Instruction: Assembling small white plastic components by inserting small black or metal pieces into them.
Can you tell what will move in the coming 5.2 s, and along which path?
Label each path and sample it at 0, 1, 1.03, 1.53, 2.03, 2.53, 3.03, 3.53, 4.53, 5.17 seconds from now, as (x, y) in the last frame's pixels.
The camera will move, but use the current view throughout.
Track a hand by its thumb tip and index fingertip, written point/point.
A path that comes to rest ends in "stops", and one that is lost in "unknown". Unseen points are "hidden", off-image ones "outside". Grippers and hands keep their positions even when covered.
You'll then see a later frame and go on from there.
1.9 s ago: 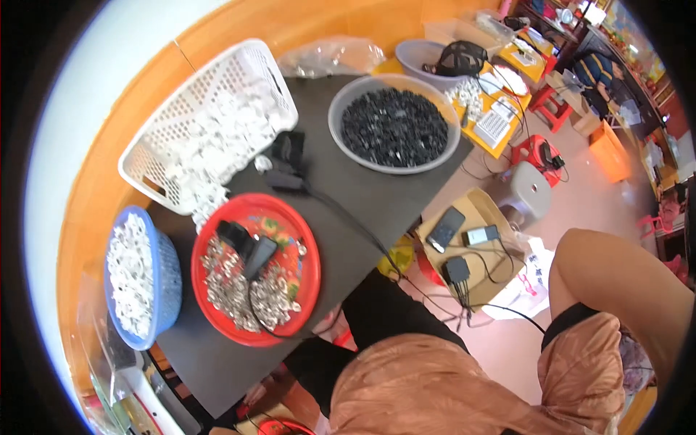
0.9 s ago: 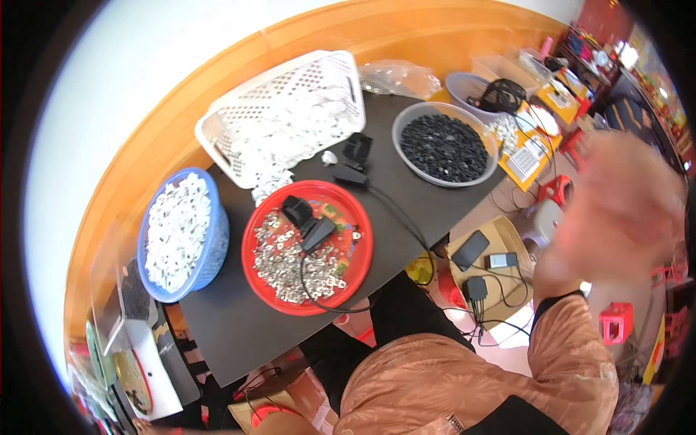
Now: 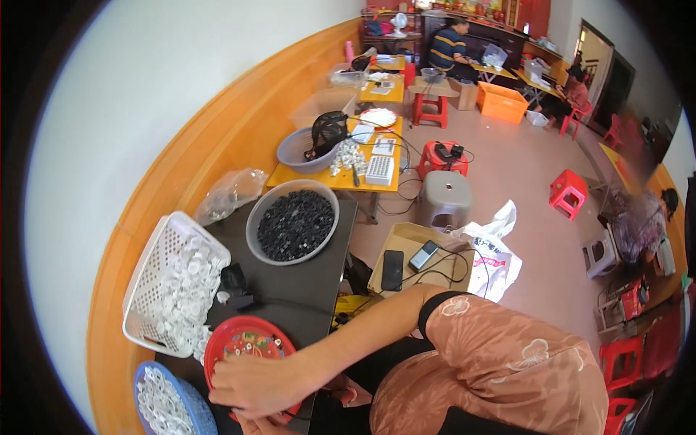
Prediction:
left hand: (248, 404)/(242, 392) (235, 382)/(193, 414) (235, 381)/(193, 415) (237, 379)/(188, 381) (235, 381)/(208, 378) (237, 377)/(224, 366) (238, 365)/(224, 357) (220, 363)/(203, 355) (236, 287)/(226, 281) (211, 293)/(215, 287)
right hand: (239, 411)/(223, 398) (300, 422)/(248, 400) (301, 420)/(250, 401) outside outside outside outside outside (243, 283)/(239, 286) (233, 292)/(213, 290)

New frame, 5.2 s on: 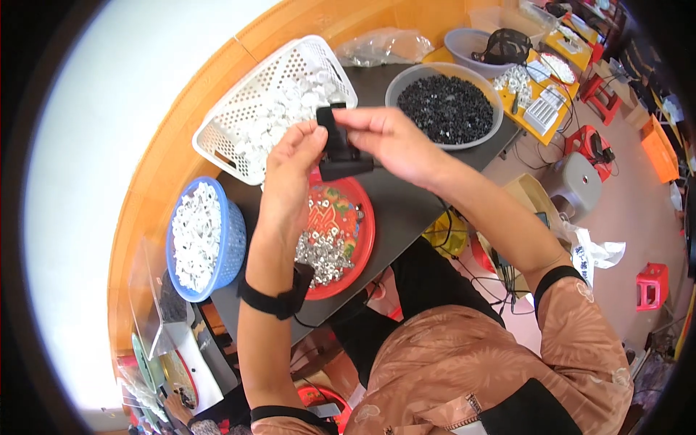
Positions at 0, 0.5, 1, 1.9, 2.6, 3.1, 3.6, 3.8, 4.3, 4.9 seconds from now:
left hand: (322, 128)/(330, 124) (386, 178)/(393, 179) (419, 231)/(418, 230) (369, 298)/(356, 289) (268, 256)/(259, 252) (277, 248)/(261, 244) (297, 246)/(293, 235) (312, 249)/(311, 235) (288, 257)/(278, 249) (243, 299)/(242, 299)
right hand: (349, 138)/(326, 126) (359, 141)/(348, 127) (321, 157)/(317, 129) (304, 224)/(304, 214) (354, 389)/(339, 373) (345, 391)/(335, 382) (333, 383)/(332, 363) (332, 376)/(337, 356) (331, 343)/(333, 329) (415, 153)/(421, 158)

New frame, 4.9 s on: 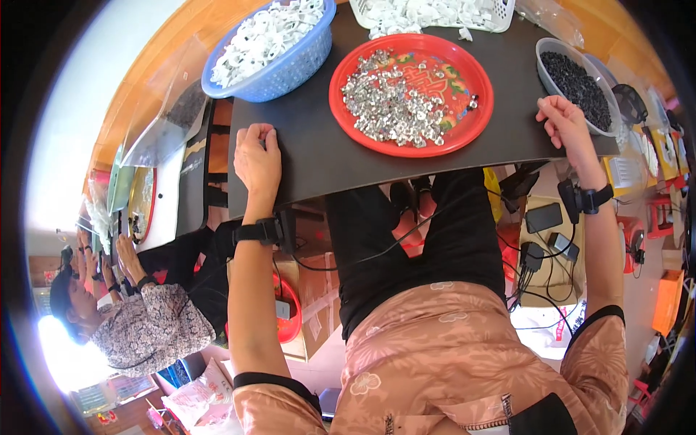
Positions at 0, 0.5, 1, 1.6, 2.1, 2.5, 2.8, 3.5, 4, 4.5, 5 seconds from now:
round red tray: (411, 96) (411, 96) (411, 96) (411, 96) (411, 96) (411, 96) (411, 96) (411, 96) (411, 96) (417, 95) (390, 101)
left hand: (269, 131)/(267, 131) (268, 134)/(268, 132) (271, 133)/(272, 131) (284, 138)/(287, 131) (296, 139)/(292, 119) (298, 139)/(291, 116) (299, 140)/(291, 116) (298, 139)/(291, 116) (281, 137)/(280, 122) (281, 136)/(279, 122) (276, 136)/(274, 123)
right hand: (542, 101)/(540, 110) (535, 114)/(537, 118) (535, 115)/(537, 120) (538, 117)/(541, 124) (540, 111)/(541, 115) (538, 107)/(540, 111) (540, 109)/(542, 113) (541, 105)/(544, 110) (538, 111)/(539, 117) (489, 97)/(493, 96) (462, 30)/(462, 21)

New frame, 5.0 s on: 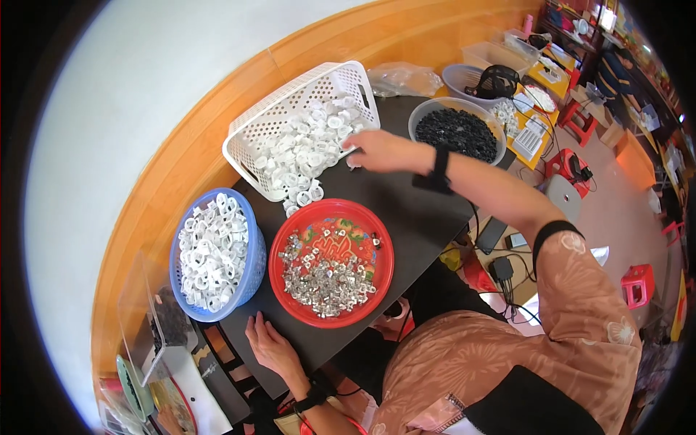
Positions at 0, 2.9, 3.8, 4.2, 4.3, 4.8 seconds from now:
translucent grey bowl: (457, 133) (456, 135) (433, 152) stops
right hand: (350, 162)/(345, 148) (453, 177)/(451, 157) (446, 178)/(438, 162) (458, 183)/(450, 169) (456, 184)/(449, 170) (460, 189)/(453, 176)

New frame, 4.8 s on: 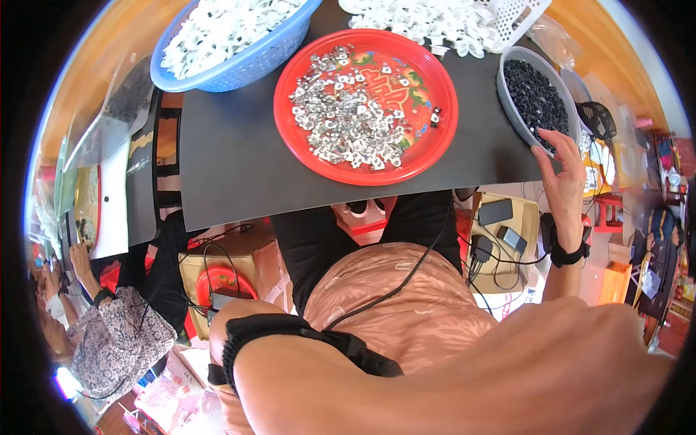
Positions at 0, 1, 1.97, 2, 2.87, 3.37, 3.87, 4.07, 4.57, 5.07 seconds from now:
left hand: (385, 241)/(354, 271) (288, 131)/(270, 112) stops
right hand: (541, 150)/(544, 133) (398, 91)/(394, 71) (443, 102)/(436, 100) (440, 105)/(433, 103) (433, 106)/(437, 104) (422, 85)/(427, 92) (401, 84)/(404, 90) (397, 87)/(383, 90) (510, 68)/(510, 65) (517, 99)/(514, 86)

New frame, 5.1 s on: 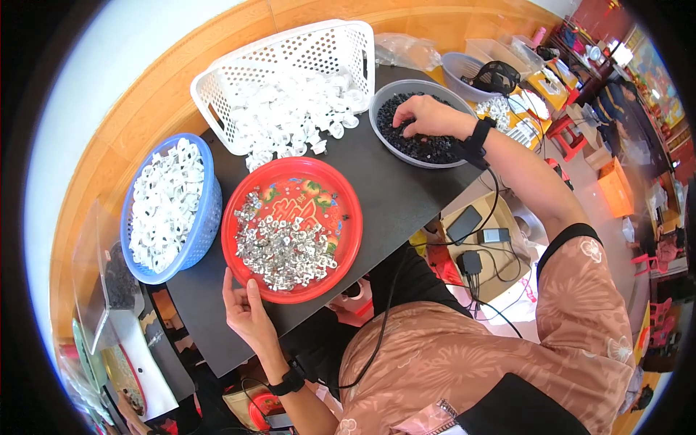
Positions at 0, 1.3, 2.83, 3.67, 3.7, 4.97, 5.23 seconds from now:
handful of small black pieces: (407, 123) (298, 192) (298, 192) (298, 192) (298, 192) (298, 192) hidden
small round white plastic component: hidden (314, 144) (253, 223) (231, 270) (235, 269) (237, 268) (250, 264)
left hand: (250, 281)/(228, 268) (252, 282)/(230, 269) (252, 232)/(248, 201) (225, 279)/(214, 258) (228, 279)/(217, 259) (234, 279)/(220, 260) (242, 276)/(230, 255)
right hand: (407, 134)/(398, 124) (323, 133)/(316, 137) (277, 231)/(257, 207) (322, 210)/(321, 207) (321, 213)/(320, 211) (395, 295)/(392, 275) (311, 216)/(309, 211)

